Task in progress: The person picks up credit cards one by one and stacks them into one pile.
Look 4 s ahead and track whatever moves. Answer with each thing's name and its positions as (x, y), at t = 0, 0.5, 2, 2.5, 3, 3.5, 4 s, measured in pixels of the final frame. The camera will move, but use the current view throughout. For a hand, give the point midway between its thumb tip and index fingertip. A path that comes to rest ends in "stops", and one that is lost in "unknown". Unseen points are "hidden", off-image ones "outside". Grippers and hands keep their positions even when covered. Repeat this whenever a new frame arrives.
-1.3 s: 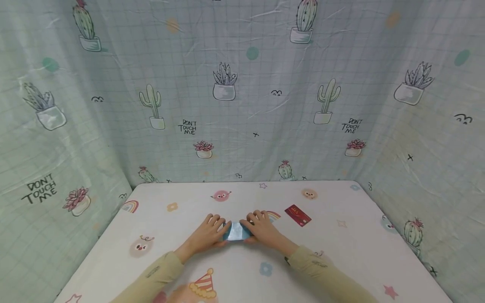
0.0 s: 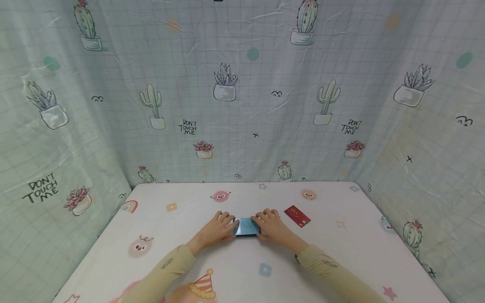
right hand: (252, 227) (255, 229) (255, 231) (255, 231) (254, 231) (256, 231) (265, 228)

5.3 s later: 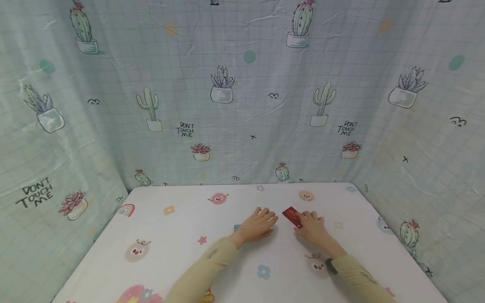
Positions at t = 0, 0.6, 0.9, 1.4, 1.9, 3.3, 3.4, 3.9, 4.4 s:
left hand: (274, 225) (285, 219) (288, 221) (289, 224) (289, 225) (289, 220) (288, 219) stops

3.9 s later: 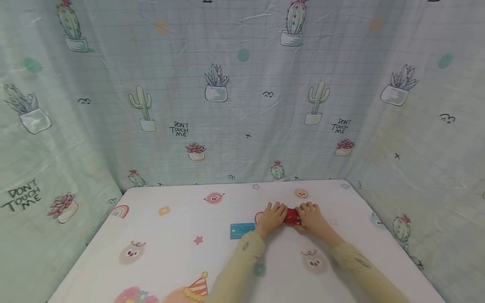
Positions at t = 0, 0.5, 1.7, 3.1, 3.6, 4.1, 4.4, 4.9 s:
red credit card: (292, 216) (294, 217) (292, 217) (266, 228) (254, 227) (247, 226) (245, 226) (243, 227)
left hand: (283, 214) (285, 214) (283, 216) (260, 229) (248, 227) (241, 226) (239, 226) (237, 228)
right hand: (295, 218) (296, 219) (292, 220) (267, 229) (255, 228) (249, 227) stops

